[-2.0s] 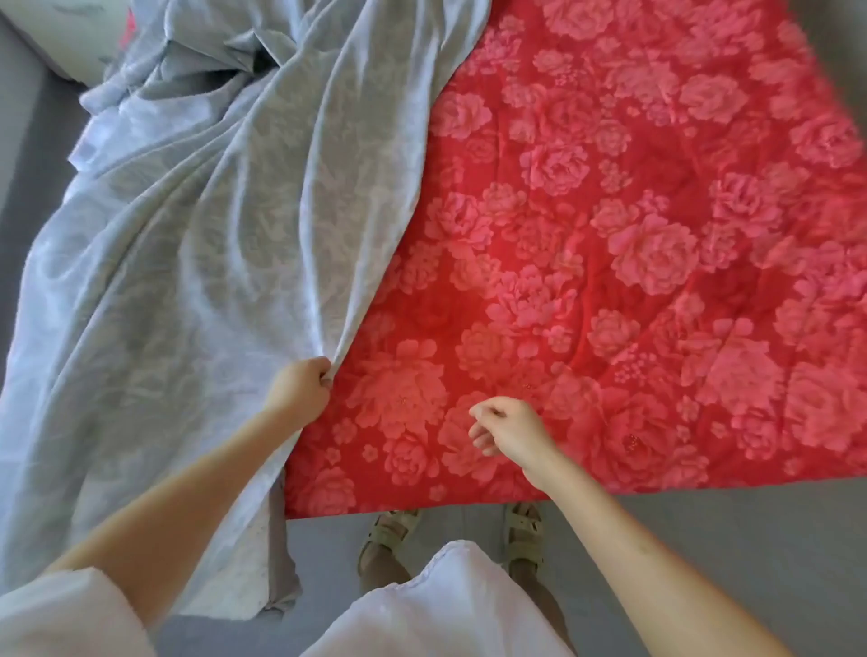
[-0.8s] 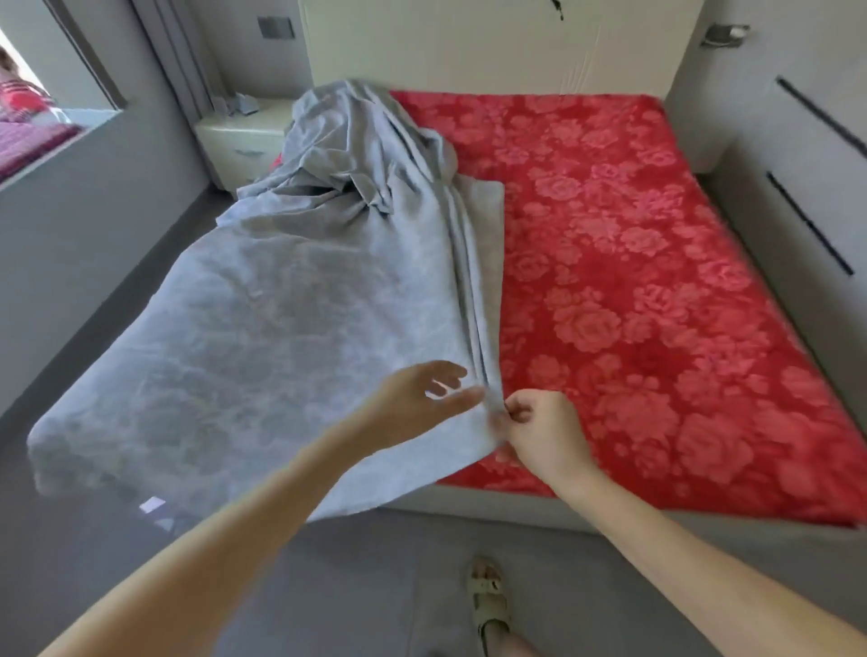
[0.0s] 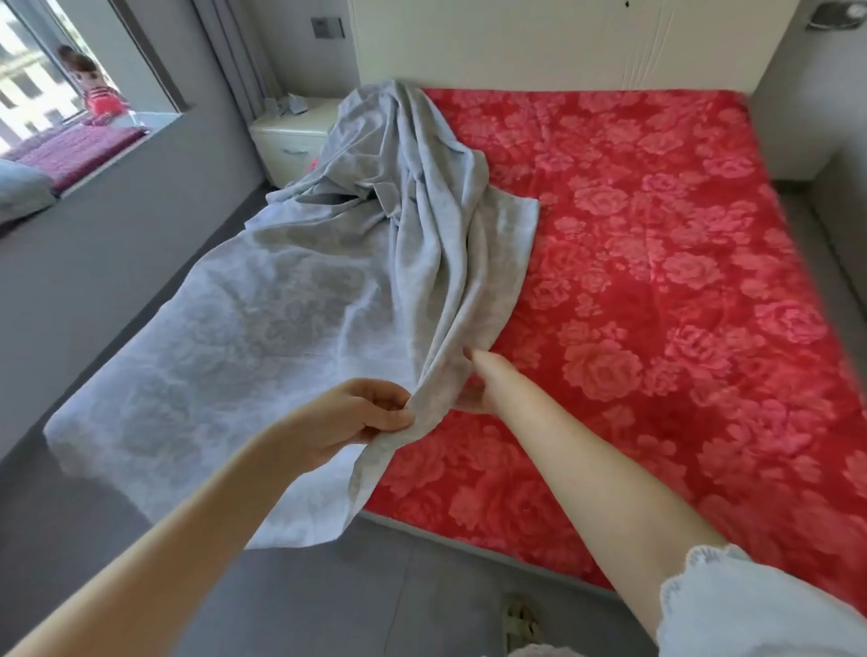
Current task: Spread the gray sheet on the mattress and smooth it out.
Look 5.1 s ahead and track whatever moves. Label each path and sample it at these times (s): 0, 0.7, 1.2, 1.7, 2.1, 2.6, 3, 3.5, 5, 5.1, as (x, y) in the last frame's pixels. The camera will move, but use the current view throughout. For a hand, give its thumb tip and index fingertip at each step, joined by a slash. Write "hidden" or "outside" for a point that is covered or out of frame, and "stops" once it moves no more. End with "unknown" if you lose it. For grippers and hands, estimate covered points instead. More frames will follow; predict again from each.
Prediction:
gray patterned sheet: (318, 305) (358, 279) (391, 268) (344, 263) (381, 250) (411, 269) (531, 257) (545, 279) (484, 262) (528, 254)
left hand: (417, 426)/(420, 426) (529, 309)/(513, 337) (526, 326)/(530, 325) (423, 331)/(424, 336) (551, 285)/(539, 289) (570, 308)/(577, 299) (583, 326)/(569, 328) (670, 363)/(675, 348) (559, 303)/(562, 284) (629, 292)/(651, 254)
right hand: (447, 350)/(450, 378) (584, 381)/(586, 388) (605, 355)/(586, 381) (499, 291)/(502, 284) (544, 311)/(529, 307) (566, 296)/(547, 318) (792, 233)/(779, 204) (738, 381)/(729, 355) (707, 338)/(732, 352) (759, 349)/(783, 365)

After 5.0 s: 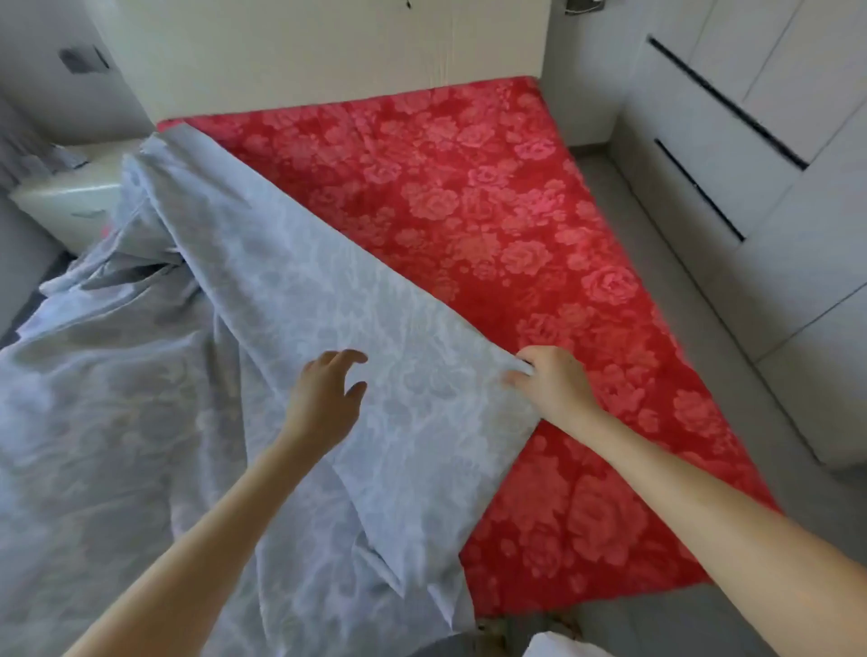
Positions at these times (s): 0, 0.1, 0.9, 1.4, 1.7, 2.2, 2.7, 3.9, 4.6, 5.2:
gray patterned sheet: (237, 379) (280, 362) (748, 479) (807, 482) outside (829, 403) (723, 323) (491, 320) (478, 358) (531, 237)
left hand: (359, 381)/(360, 355) (427, 347)/(436, 302) (779, 411)/(754, 404) (764, 337)/(749, 339) outside outside (778, 295)/(761, 292) (553, 299)/(554, 302) (519, 306)/(497, 316) (558, 213)/(572, 212)
right hand: (511, 372)/(532, 386) (554, 374)/(573, 391) outside outside outside outside outside (593, 249)/(598, 248) (556, 262)/(560, 263) (519, 198)/(533, 212)

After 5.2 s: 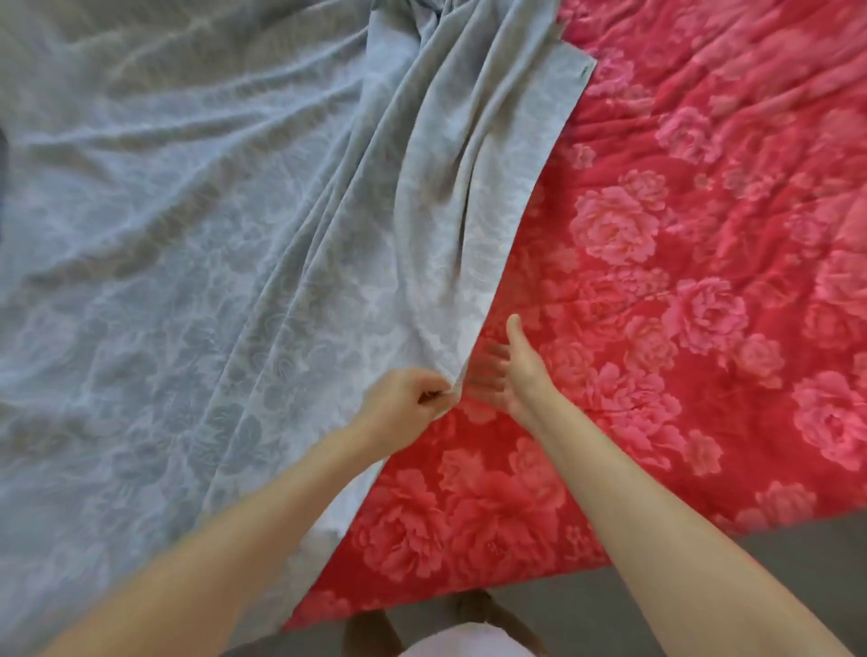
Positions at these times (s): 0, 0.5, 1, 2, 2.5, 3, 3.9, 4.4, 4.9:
gray patterned sheet: (237, 271) (276, 315) (542, 441) (498, 227) (522, 249) (701, 215) outside outside outside
left hand: (453, 392)/(426, 412) (518, 594)/(501, 629) (825, 656)/(797, 634) (586, 424)/(565, 414) (660, 345)/(639, 329) outside outside outside outside
right hand: (505, 315)/(478, 348) (764, 405)/(753, 421) outside outside (860, 436)/(860, 447) outside outside outside outside

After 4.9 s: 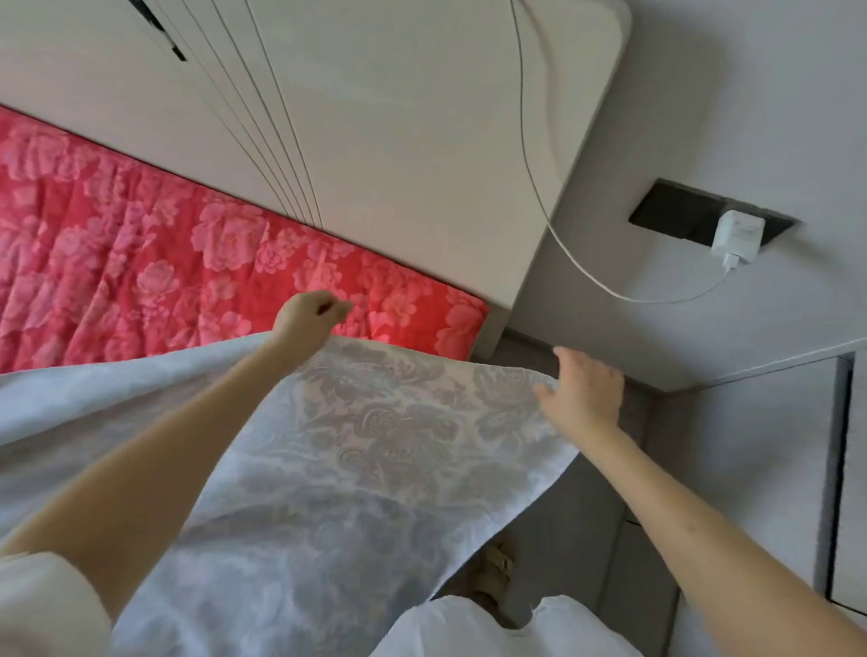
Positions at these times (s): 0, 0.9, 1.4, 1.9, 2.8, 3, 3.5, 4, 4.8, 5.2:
gray patterned sheet: (305, 481) (286, 398) (327, 302) (344, 349) (374, 365) (392, 356) (275, 429) (275, 429) (116, 373) (146, 389)
left hand: (349, 303)/(334, 328) (221, 262)/(222, 271) (256, 139)/(256, 138) (352, 245)/(348, 229) (442, 306)/(447, 288) (449, 313)/(460, 292) (394, 283)/(394, 276) (208, 311)/(195, 313) (136, 363)/(116, 378) (139, 364)/(119, 381)
right hand: (538, 381)/(556, 350) (436, 297)/(445, 308) (464, 224)/(472, 239) (441, 324)/(431, 298) (480, 332)/(479, 346) (557, 344)/(557, 344) (476, 332)/(474, 323) (318, 246)/(311, 245) (143, 247)/(146, 232) (94, 252)/(104, 251)

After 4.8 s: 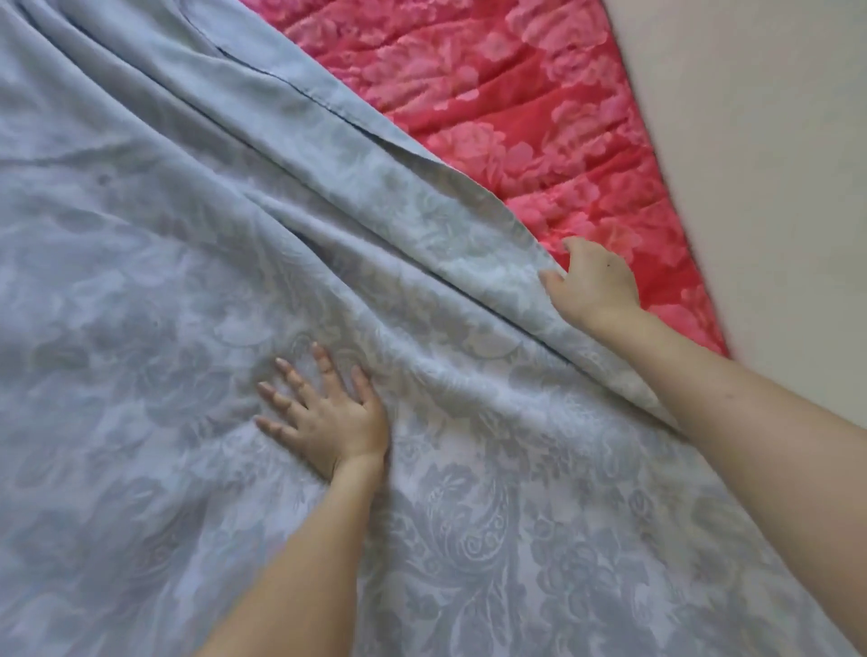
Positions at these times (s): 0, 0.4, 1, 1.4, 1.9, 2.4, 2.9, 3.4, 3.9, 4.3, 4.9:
gray patterned sheet: (325, 339) (325, 375) (395, 314) (402, 330) (448, 299) (496, 332) (496, 332) (496, 332) (553, 641) outside outside
left hand: (354, 368)/(317, 348) (355, 364)/(317, 346) (350, 368)/(313, 348) (351, 371)/(314, 349) (485, 279)/(445, 245) (501, 266)/(476, 237) (507, 376)/(511, 349) outside outside outside outside
right hand: (544, 263)/(566, 245) (480, 190)/(491, 202) (617, 105)/(661, 57) (609, 191)/(664, 174) (706, 95)/(704, 96) (607, 231)/(614, 195) (601, 325)/(625, 288) outside outside outside outside

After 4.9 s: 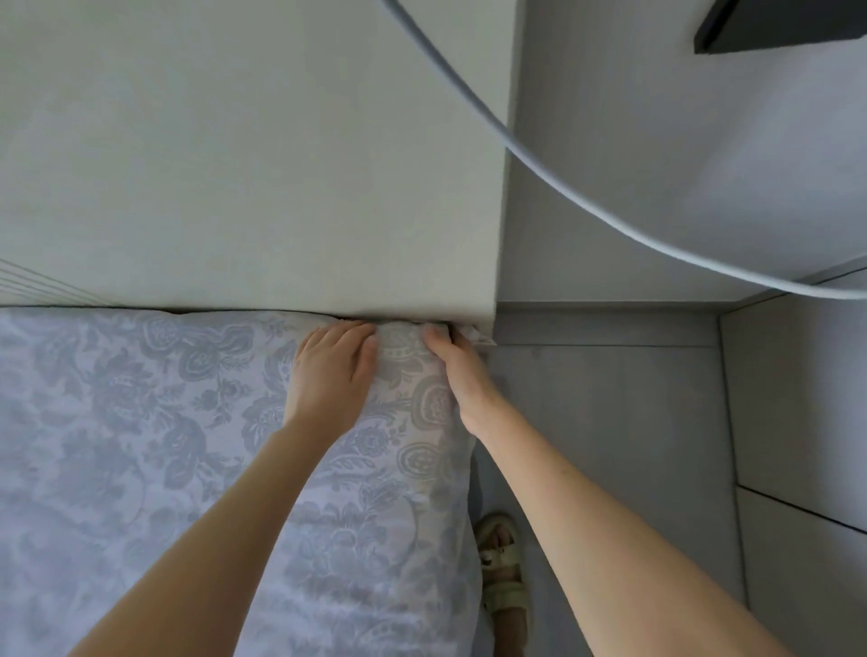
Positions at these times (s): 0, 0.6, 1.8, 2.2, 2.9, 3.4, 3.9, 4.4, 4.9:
gray patterned sheet: (217, 461) (298, 483) (322, 563) (307, 556) (265, 521) (265, 521) (267, 516) (258, 524) (146, 579)
red floral mattress pad: hidden hidden hidden hidden hidden hidden hidden (345, 311) (247, 347)
left hand: (373, 335)/(372, 332) (337, 336)/(330, 320) (420, 329)/(426, 319) (423, 344)/(441, 338) (328, 331)/(320, 325) (320, 341)/(317, 324) (300, 355)/(301, 330) (280, 301)/(292, 288) (196, 278)/(248, 352)
right hand: (413, 329)/(421, 318) (463, 371)/(483, 371) (485, 584)/(500, 607) (505, 578)/(521, 600) (394, 371)/(399, 338) (379, 345)/(410, 317) (391, 336)/(420, 333) (348, 374)/(375, 359) (168, 495)/(296, 386)

